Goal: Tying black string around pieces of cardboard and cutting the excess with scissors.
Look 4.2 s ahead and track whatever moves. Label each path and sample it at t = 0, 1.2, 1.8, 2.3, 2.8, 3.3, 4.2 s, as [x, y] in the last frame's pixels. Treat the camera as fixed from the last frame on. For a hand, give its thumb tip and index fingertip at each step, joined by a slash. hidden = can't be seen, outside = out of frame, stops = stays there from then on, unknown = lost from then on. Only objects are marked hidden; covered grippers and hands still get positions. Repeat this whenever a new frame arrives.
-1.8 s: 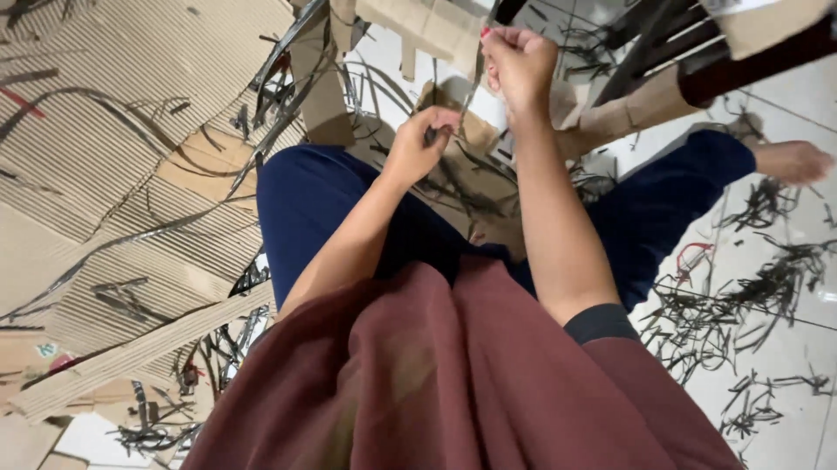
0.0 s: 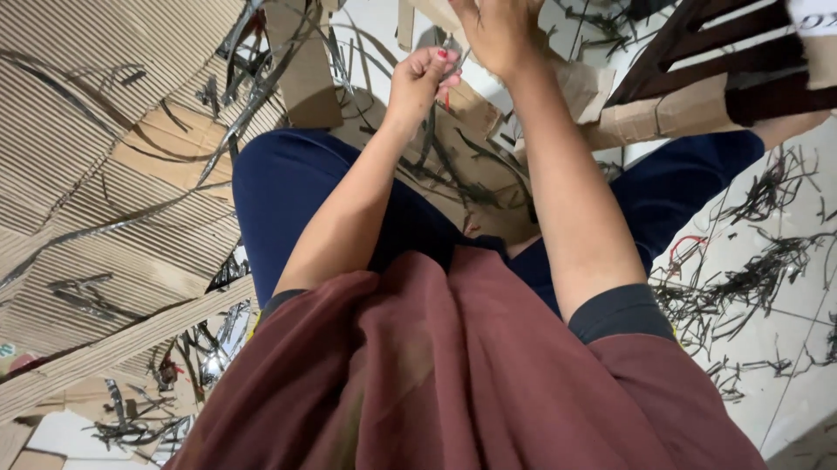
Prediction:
left hand: [442, 56]/[455, 56] [447, 62]/[455, 48] [452, 62]/[430, 11] [457, 74]/[431, 20] [448, 69]/[439, 51] [454, 70]/[454, 64] [456, 96]/[454, 104]

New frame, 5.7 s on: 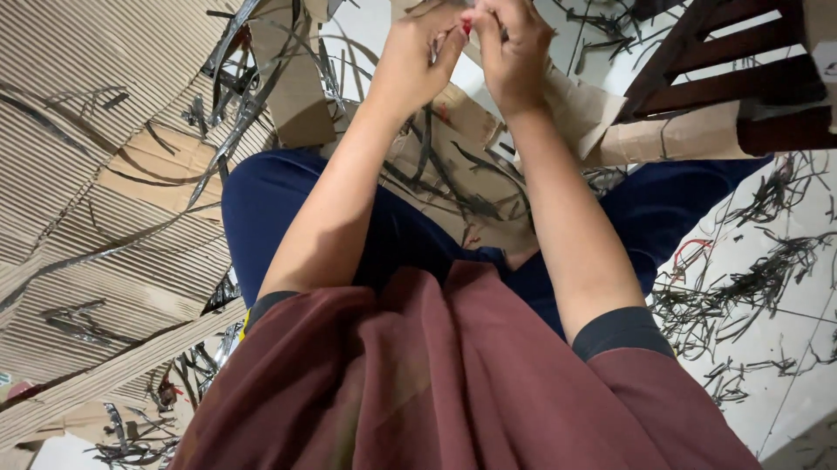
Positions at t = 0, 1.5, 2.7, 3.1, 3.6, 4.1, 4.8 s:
thin black string: [464, 21] [468, 28] [459, 40] [457, 32] [454, 31] [467, 33] hidden
left hand: [461, 37]/[468, 23] [463, 32]/[463, 19] [448, 34]/[448, 39] [449, 36]/[444, 32] [446, 37]/[442, 36] [439, 59]/[441, 53] [467, 134]/[478, 122]
right hand: [474, 11]/[474, 10] [456, 34]/[456, 5] [466, 41]/[461, 37] [468, 38]/[460, 32] [464, 38]/[457, 33] outside/[498, 24] [522, 167]/[519, 158]

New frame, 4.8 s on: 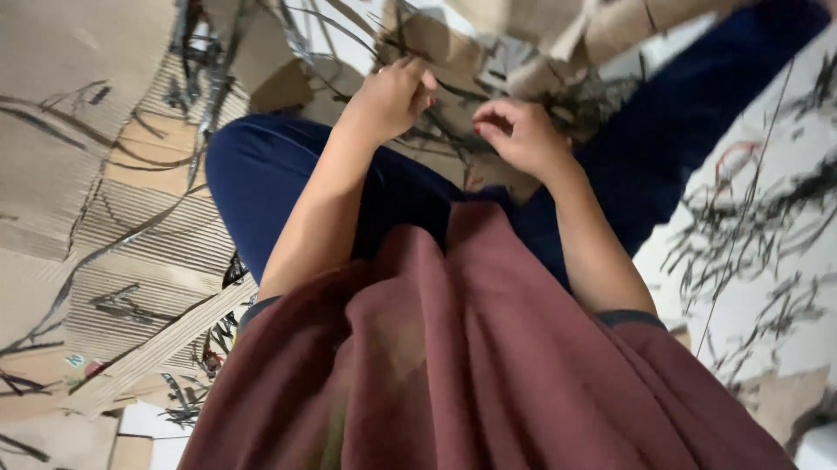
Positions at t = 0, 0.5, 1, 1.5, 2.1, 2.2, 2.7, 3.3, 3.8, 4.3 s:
scissors with black and red handles: hidden [577, 136] [542, 145] [504, 185] [458, 129] [457, 120] [439, 98] [444, 137] [422, 87] [421, 90]
thin black string: hidden hidden hidden hidden [395, 15] [396, 12] [378, 14] [378, 15] [388, 5] [394, 8]
left hand: [423, 98]/[430, 84] [497, 162]/[507, 155] [470, 166]/[478, 161] [445, 76]/[418, 44] [378, 17]/[380, 10] [377, 18]/[383, 13] [373, 26]/[370, 21] [364, 7]/[366, 4] [375, 6]/outside [379, 13]/outside
right hand: [483, 122]/[478, 113] [550, 142]/[557, 129] [543, 157]/[559, 143] [512, 199]/[520, 188] [484, 156]/[465, 162] [481, 140]/[473, 149] [462, 125]/[444, 134] [482, 159]/[442, 175] [469, 96]/[427, 127] [471, 96]/[427, 136]

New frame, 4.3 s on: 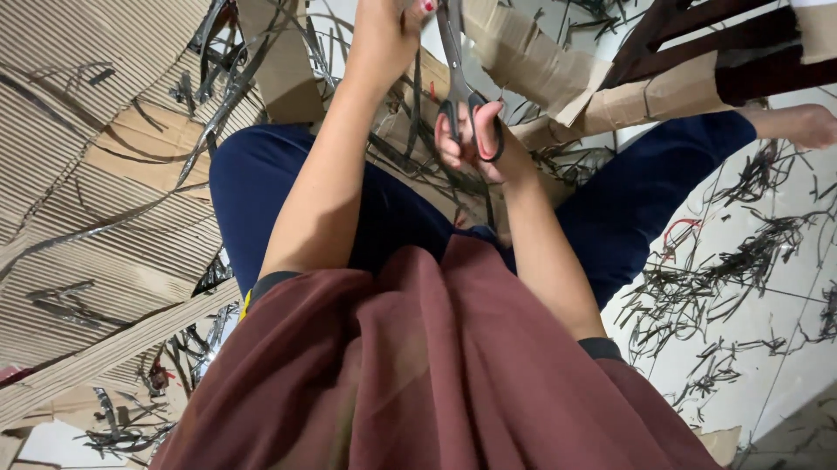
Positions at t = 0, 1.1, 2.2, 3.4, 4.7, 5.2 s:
scissors with black and red handles: [459, 86] [477, 184] stops
black plastic string strip: hidden [439, 126] [469, 123] [490, 103] [487, 100] [481, 110]
left hand: [417, 9]/outside [402, 169]/[401, 164] [462, 126]/[474, 111] [481, 117]/[475, 109] [476, 103]/[476, 103] [479, 102]/[478, 113]
right hand: [501, 102]/[446, 134] [445, 140]/[447, 128] [471, 132]/[469, 128] [485, 124]/[490, 105] [486, 117]/[491, 104] [485, 114]/[491, 112]

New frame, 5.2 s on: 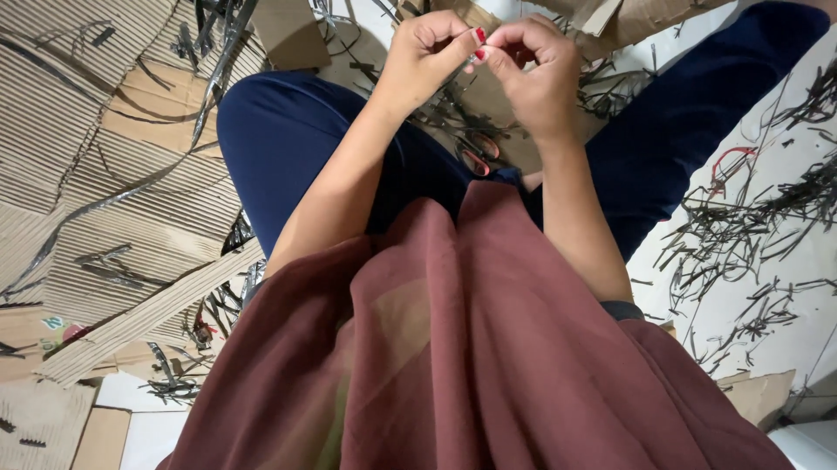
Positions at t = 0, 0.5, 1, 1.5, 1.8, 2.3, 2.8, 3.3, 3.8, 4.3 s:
black plastic string strip: [476, 50] [468, 63] [506, 64] [447, 42] [485, 30] [464, 20] [464, 26] [461, 31] [454, 68] [499, 49]
left hand: [475, 40]/[476, 54] outside [478, 108]/[475, 111] [452, 51]/[461, 12] [446, 77]/[467, 4] [447, 75]/[466, 2] [450, 32]/[457, 26] [450, 38]/[454, 38] outside [459, 65]/[459, 72]
right hand: [484, 55]/[490, 52] [499, 74]/[506, 66] [562, 32]/[551, 54] [481, 117]/[488, 100] [481, 54]/[484, 45] [464, 39]/[461, 27] [467, 37]/[467, 30] [467, 45]/[469, 45] [483, 72]/[490, 79] [523, 47]/[520, 65]

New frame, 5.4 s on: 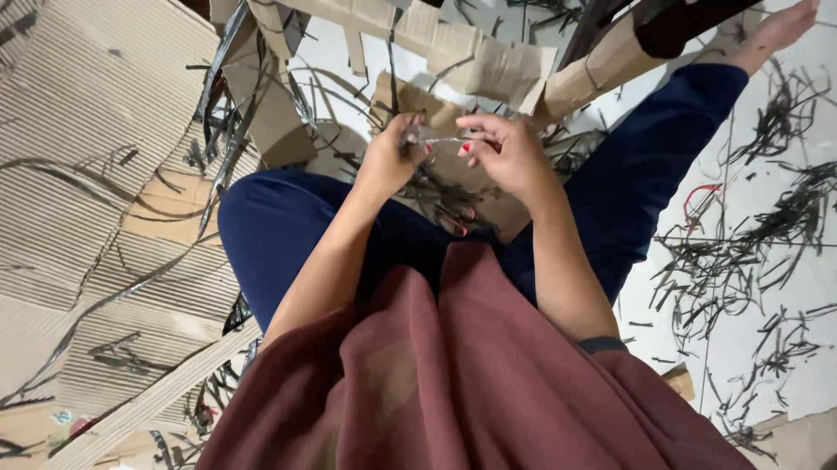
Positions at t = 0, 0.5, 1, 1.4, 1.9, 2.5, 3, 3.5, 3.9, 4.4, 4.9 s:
black plastic string strip: [442, 140] [482, 80] [477, 82] [457, 87] [447, 84] [438, 76] [444, 74] [456, 76] [450, 69] [455, 69] [453, 62]
left hand: [420, 154]/[419, 121] [467, 111]/[481, 105] [461, 104]/[470, 111] [442, 99]/[450, 95] [434, 94]/[421, 56] [432, 91]/[443, 89] [435, 87]/[442, 89] [435, 79]/[449, 59] [444, 67]/[449, 56] [443, 62]/[447, 52] [448, 70]/[430, 40]
right hand: [473, 144]/[459, 125] [470, 80]/[470, 70] [462, 30]/[496, 28] [453, 37]/[462, 18] [423, 62]/[464, 42] [437, 62]/[455, 18] [451, 64]/[455, 29] [466, 79]/[452, 52] [452, 71]/[452, 64] [454, 69]/[454, 59] [457, 72]/[455, 75]

